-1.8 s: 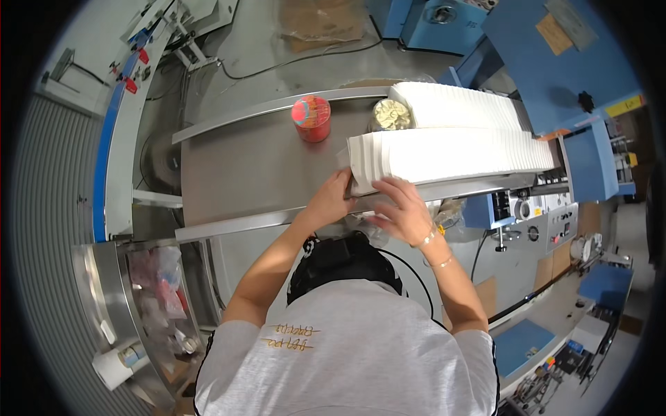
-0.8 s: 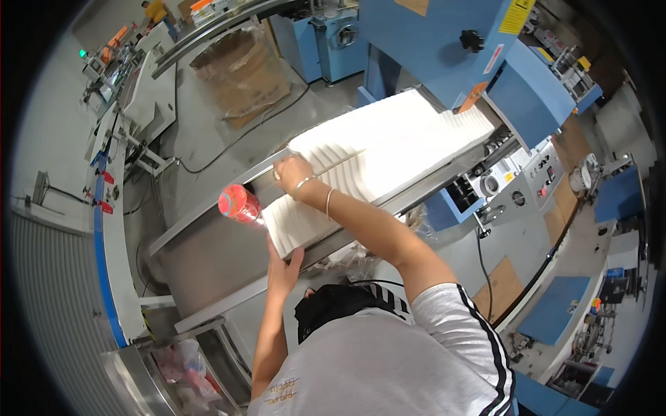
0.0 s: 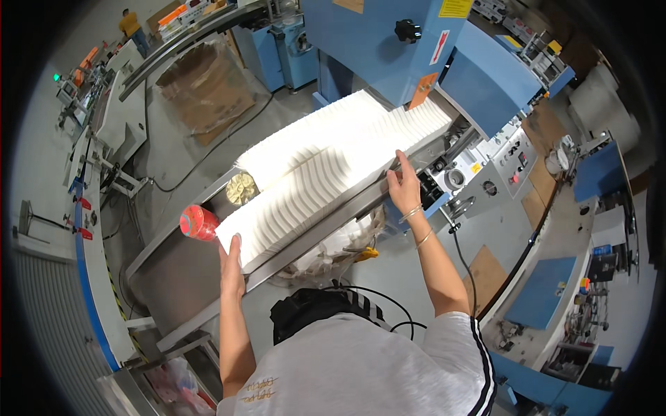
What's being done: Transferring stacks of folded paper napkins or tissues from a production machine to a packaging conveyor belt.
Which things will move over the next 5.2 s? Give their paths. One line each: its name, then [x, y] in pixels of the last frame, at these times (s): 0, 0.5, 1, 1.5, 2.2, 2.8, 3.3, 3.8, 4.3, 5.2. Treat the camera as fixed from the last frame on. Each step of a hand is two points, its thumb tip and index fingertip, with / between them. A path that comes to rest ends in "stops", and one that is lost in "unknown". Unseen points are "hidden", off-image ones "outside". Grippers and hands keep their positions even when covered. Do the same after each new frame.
long stack of white folded napkins: [307, 198] [305, 200] [304, 199] [297, 201] [208, 273] [205, 272] [212, 264] [204, 265] [200, 261] [197, 265]
red can: [200, 224] [200, 224] [200, 224] [200, 224] [200, 224] [200, 215] [222, 187] [342, 159] [356, 170] [356, 170]
right hand: [391, 172]/[399, 152] [392, 173]/[394, 154] [386, 168]/[389, 158] [372, 155]/[393, 154] [249, 261]/[270, 226] [196, 231]/[212, 203] [226, 199]/[231, 160] [342, 166]/[347, 152] [253, 204]/[259, 213] [240, 217]/[255, 223]

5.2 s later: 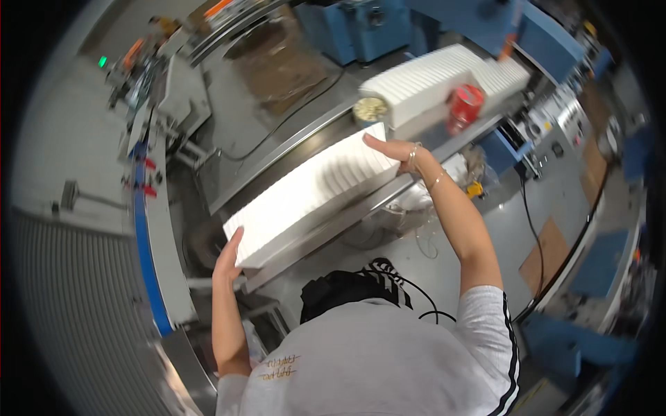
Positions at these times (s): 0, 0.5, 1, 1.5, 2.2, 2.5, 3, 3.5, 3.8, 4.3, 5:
long stack of white folded napkins: [307, 192] [307, 204] [270, 231] [211, 340] [207, 391] [205, 395] [197, 382] [194, 387] [196, 395] stops
left hand: [239, 229]/[250, 228] [264, 238]/[257, 230] [248, 298]/[218, 283] [231, 389]/[214, 391] outside outside [185, 357]/[190, 351] [177, 334]/[180, 331] [178, 347]/[177, 344] [172, 349]/[164, 359] [176, 351]/[170, 352]
right hand: [365, 137]/[370, 153] [350, 182]/[350, 162] [341, 201]/[333, 185] [226, 293]/[213, 280] [174, 364]/[181, 363] [171, 382]/[168, 375] outside outside [160, 353]/[159, 361] [178, 343]/[174, 346] [174, 341]/[170, 346]

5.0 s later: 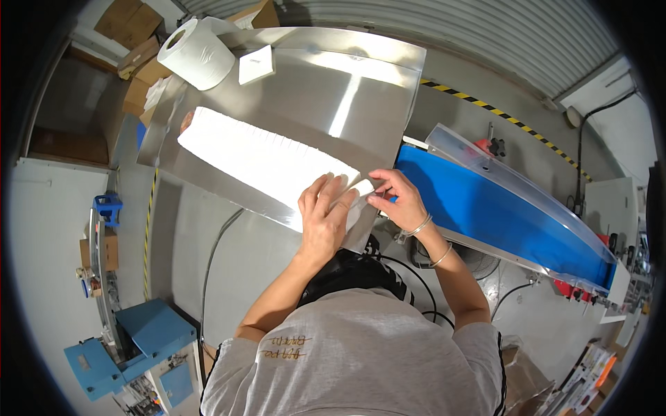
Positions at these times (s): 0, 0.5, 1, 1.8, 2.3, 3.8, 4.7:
small white napkin bundle: [359, 193] [454, 195] [572, 291] [572, 291] [572, 291] hidden hidden
small white napkin bundle: hidden hidden [359, 193] [518, 224] [518, 224] [518, 224] hidden
small white napkin bundle: hidden hidden hidden [336, 193] [458, 193] [565, 250] [565, 250]
small white napkin bundle: hidden hidden hidden hidden hidden [418, 186] [575, 290]
left hand: [345, 205]/[351, 191] [334, 198]/[337, 182] [333, 201]/[338, 183] [323, 197]/[332, 184] [317, 190]/[323, 175] [304, 184]/[309, 168] [298, 178]/[301, 164]
right hand: [370, 198]/[371, 174] [472, 186]/[480, 191] [365, 195]/[366, 170] [377, 196]/[380, 169] [472, 190]/[482, 190] [450, 170]/[455, 176] [466, 180]/[488, 180]

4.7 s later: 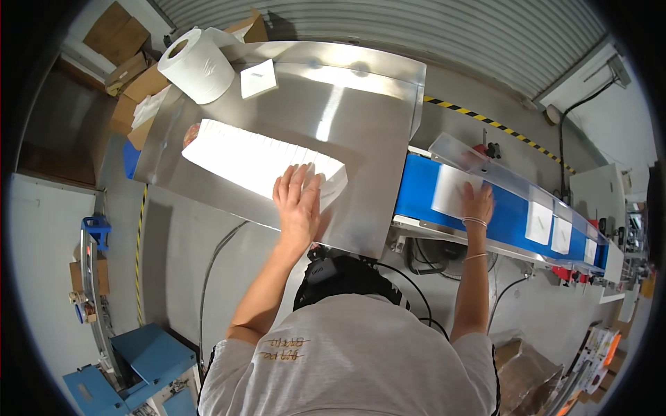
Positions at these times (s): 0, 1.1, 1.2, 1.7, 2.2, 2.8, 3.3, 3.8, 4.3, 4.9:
small white napkin bundle: [456, 192] [551, 228] [551, 228] [551, 228] [551, 228] hidden hidden hidden hidden hidden
small white napkin bundle: hidden [327, 181] [327, 179] [556, 218] [556, 218] [556, 218] [556, 218] [556, 218] [556, 218] hidden
small white napkin bundle: hidden hidden hidden [416, 182] [479, 195] [504, 194] stops
small white napkin bundle: hidden hidden hidden hidden hidden [421, 182] [556, 222] stops
small white napkin bundle: hidden hidden hidden hidden hidden hidden [269, 152] [430, 181] [504, 196] [504, 196]
small white napkin bundle: hidden hidden hidden hidden hidden hidden hidden hidden [313, 179] [445, 188]
left hand: [314, 191]/[318, 176] [310, 196]/[321, 180] [311, 197]/[320, 179] [298, 184]/[304, 169] [300, 188]/[309, 173] [291, 181]/[295, 166] [299, 188]/[303, 173] [283, 179]/[288, 165] [281, 178]/[283, 161] [277, 180]/[287, 168]
right hand: [465, 184]/[484, 182] [355, 192]/[353, 165] [348, 191]/[344, 165] [427, 174]/[431, 180] [426, 178]/[441, 162] [446, 180]/[450, 184] [330, 188]/[326, 163] [450, 179]/[466, 177] [337, 179]/[338, 163] [334, 179]/[335, 153]

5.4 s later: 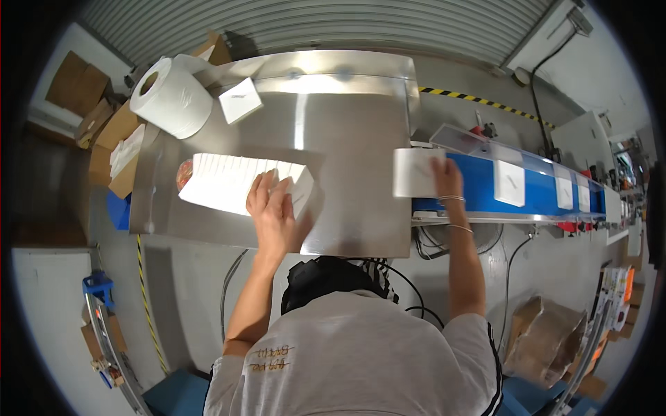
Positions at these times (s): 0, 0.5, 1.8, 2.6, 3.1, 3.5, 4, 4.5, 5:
small white napkin bundle: [418, 173] [559, 212] [559, 212] [559, 212] [559, 212] hidden hidden hidden hidden
small white napkin bundle: hidden [312, 196] [568, 215] [568, 215] [568, 215] [568, 215] [568, 215] hidden hidden
small white napkin bundle: hidden hidden [434, 177] [542, 219] [542, 219] [542, 219] [542, 219] [542, 219] hidden
small white napkin bundle: hidden hidden hidden [423, 175] [574, 232] stops
small white napkin bundle: hidden hidden hidden hidden [226, 203] [382, 177] [579, 213] stops
small white napkin bundle: hidden hidden hidden hidden hidden hidden [126, 224] [420, 178] [522, 215]
left hand: [285, 200]/[288, 182] [296, 202]/[299, 184] [271, 200]/[272, 183] [261, 192]/[264, 177] [270, 199]/[275, 184] [257, 188]/[259, 174] [263, 198]/[266, 185] [244, 193]/[246, 179] [258, 194]/[258, 178]
right hand: [431, 162]/[437, 165] [326, 196]/[316, 167] [446, 169]/[463, 165] [445, 162]/[453, 166] [298, 185]/[292, 161] [418, 169]/[419, 167] [309, 185]/[304, 160] [425, 168]/[432, 165] [284, 188]/[277, 163]

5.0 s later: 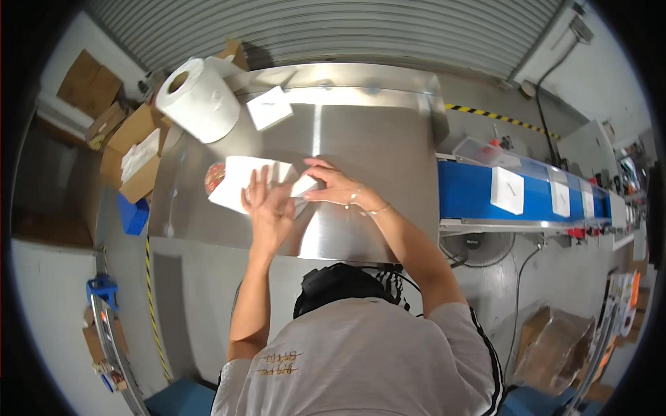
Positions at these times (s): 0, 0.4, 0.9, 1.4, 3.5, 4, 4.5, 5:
long stack of white folded napkins: [252, 184] [252, 184] [252, 184] [252, 184] [252, 184] [247, 179] [233, 179] [239, 181]
small white napkin bundle: [304, 187] [449, 185] [497, 192] [497, 192] hidden hidden hidden hidden
small white napkin bundle: hidden hidden [258, 191] [448, 186] [581, 196] hidden hidden hidden
small white napkin bundle: hidden hidden hidden hidden [274, 185] [291, 191] [271, 188] [275, 183]
left hand: [285, 202]/[285, 186] [268, 195]/[271, 180] [278, 202]/[278, 187] [263, 192]/[265, 178] [262, 199]/[258, 184] [247, 193]/[224, 166] [270, 202]/[251, 182] [264, 206]/[262, 188]
right hand: [310, 197]/[303, 172] [458, 174]/[459, 171] [306, 193]/[300, 171] [463, 182]/[469, 171] [280, 188]/[277, 172] [308, 189]/[300, 179] [280, 188]/[272, 179] [286, 187]/[282, 167]

